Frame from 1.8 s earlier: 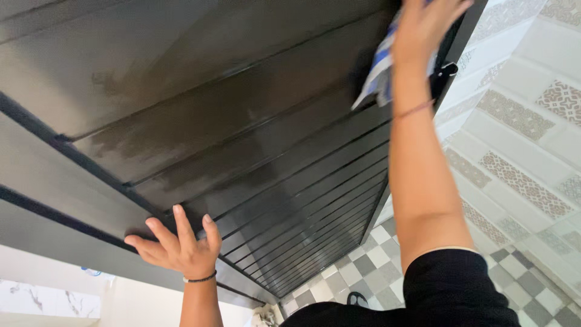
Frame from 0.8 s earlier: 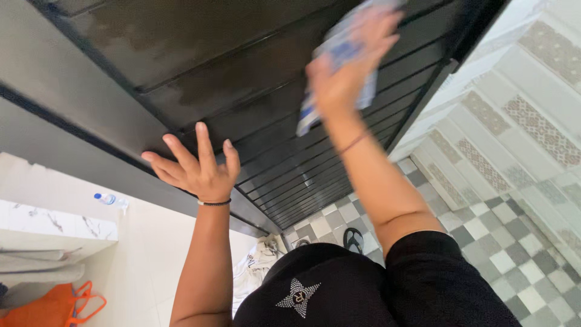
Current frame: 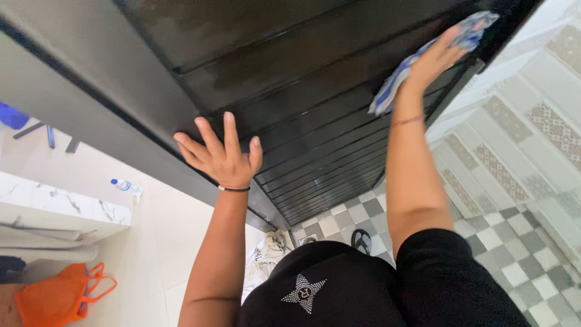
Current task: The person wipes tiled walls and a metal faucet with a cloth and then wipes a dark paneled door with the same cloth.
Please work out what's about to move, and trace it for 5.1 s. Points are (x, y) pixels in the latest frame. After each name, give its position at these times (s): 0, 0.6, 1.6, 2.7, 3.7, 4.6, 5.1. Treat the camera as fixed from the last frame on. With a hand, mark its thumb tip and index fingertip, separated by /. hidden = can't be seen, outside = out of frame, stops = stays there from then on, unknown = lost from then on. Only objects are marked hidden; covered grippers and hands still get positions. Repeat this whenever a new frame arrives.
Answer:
blue and white striped cloth: (427, 62) (333, 83) (365, 102) (463, 77) (253, 89) outside outside
left hand: (255, 135)/(229, 112) (257, 142)/(217, 112) (264, 131)/(226, 105) (263, 129)/(229, 104) (260, 124)/(235, 112) (249, 115)/(225, 97) (245, 115)/(219, 99)
right hand: (453, 31)/(472, 28) (304, 99)/(307, 68) (341, 114)/(348, 93) (462, 65)/(479, 53) (229, 95)/(193, 81) outside outside

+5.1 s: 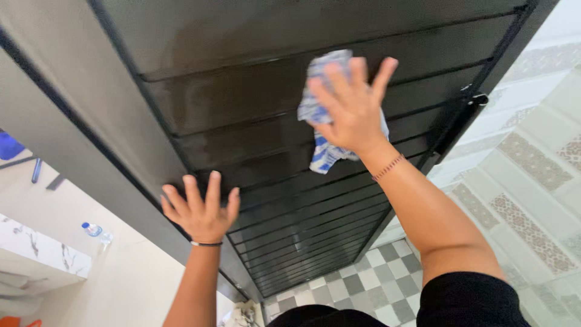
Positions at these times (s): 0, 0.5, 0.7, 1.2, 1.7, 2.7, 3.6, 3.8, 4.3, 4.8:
blue and white striped cloth: (334, 109) (428, 75) (433, 78) (374, 172) (350, 98) hidden (207, 154) (246, 138) (271, 138) (343, 107)
left hand: (234, 190)/(214, 174) (212, 197)/(194, 182) (208, 200)/(193, 186) (207, 202)/(187, 189) (222, 220)/(201, 203) (212, 227)/(178, 214) (214, 233)/(183, 211) (214, 232)/(187, 208) (220, 222)/(191, 199) (206, 218)/(172, 198)
right hand: (316, 110)/(320, 73) (435, 41)/(474, 1) (439, 64)/(472, 26) (359, 163)/(380, 136) (380, 37)/(431, 9) unknown

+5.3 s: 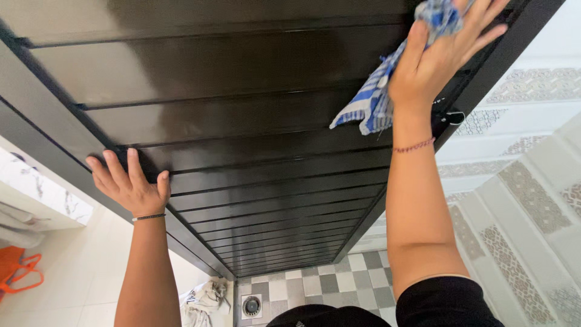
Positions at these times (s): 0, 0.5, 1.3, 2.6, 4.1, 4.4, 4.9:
blue and white striped cloth: (395, 71) (309, 174) (297, 69) (400, 58) (286, 83) (231, 94) (177, 119)
left hand: (165, 171)/(131, 149) (158, 161)/(121, 143) (151, 163)/(114, 145) (162, 166)/(130, 150) (156, 174)/(125, 159) (166, 182)/(139, 169) (161, 186)/(138, 171)
right hand: (421, 23)/outside (297, 175)/(287, 154) (282, 59)/outside (415, 23)/outside (267, 66)/(294, 10) (209, 66)/(214, 0) (177, 112)/(123, 94)

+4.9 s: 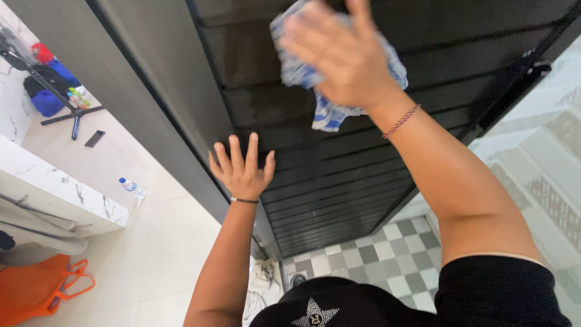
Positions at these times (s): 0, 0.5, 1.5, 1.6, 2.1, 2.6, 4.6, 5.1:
blue and white striped cloth: (331, 65) (294, 67) (303, 64) (304, 64) (363, 140) hidden hidden (401, 63)
right hand: (324, 62)/(290, 42) (279, 39)/(279, 13) unknown

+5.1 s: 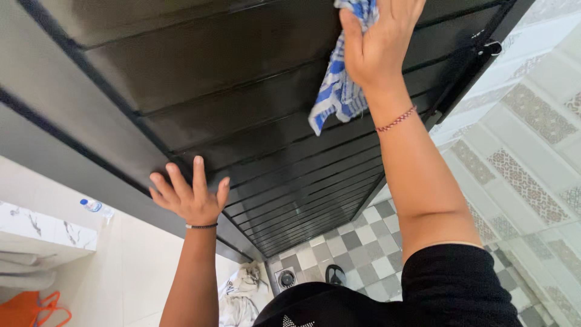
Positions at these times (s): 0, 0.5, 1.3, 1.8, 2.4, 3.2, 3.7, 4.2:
blue and white striped cloth: (343, 71) (430, 25) (330, 135) (414, 73) (383, 72) (300, 98) (312, 33) (439, 28)
left hand: (226, 180)/(198, 159) (217, 166)/(187, 145) (218, 147)/(184, 121) (225, 159)/(195, 133) (227, 165)/(198, 141) (220, 157)/(191, 132) (231, 162)/(205, 139) (231, 159)/(205, 134)
right hand: (354, 12)/outside outside (328, 129)/(351, 104) (437, 40)/(486, 15) (423, 12)/(476, 1) (277, 105)/(260, 75) (274, 50)/outside outside

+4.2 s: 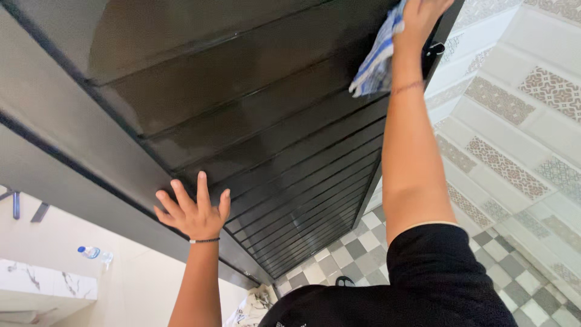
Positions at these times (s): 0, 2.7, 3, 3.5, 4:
blue and white striped cloth: (381, 55) (102, 222) (137, 242) (327, 236) (369, 192)
left hand: (226, 190)/(202, 174) (44, 185)/(47, 188) (115, 218)/(43, 217) (325, 242)/(315, 216) (201, 238)/(118, 252)
right hand: outside (390, 217)/(379, 173) (391, 221)/(379, 176) (329, 244)/(317, 218) (379, 187)/(389, 150)

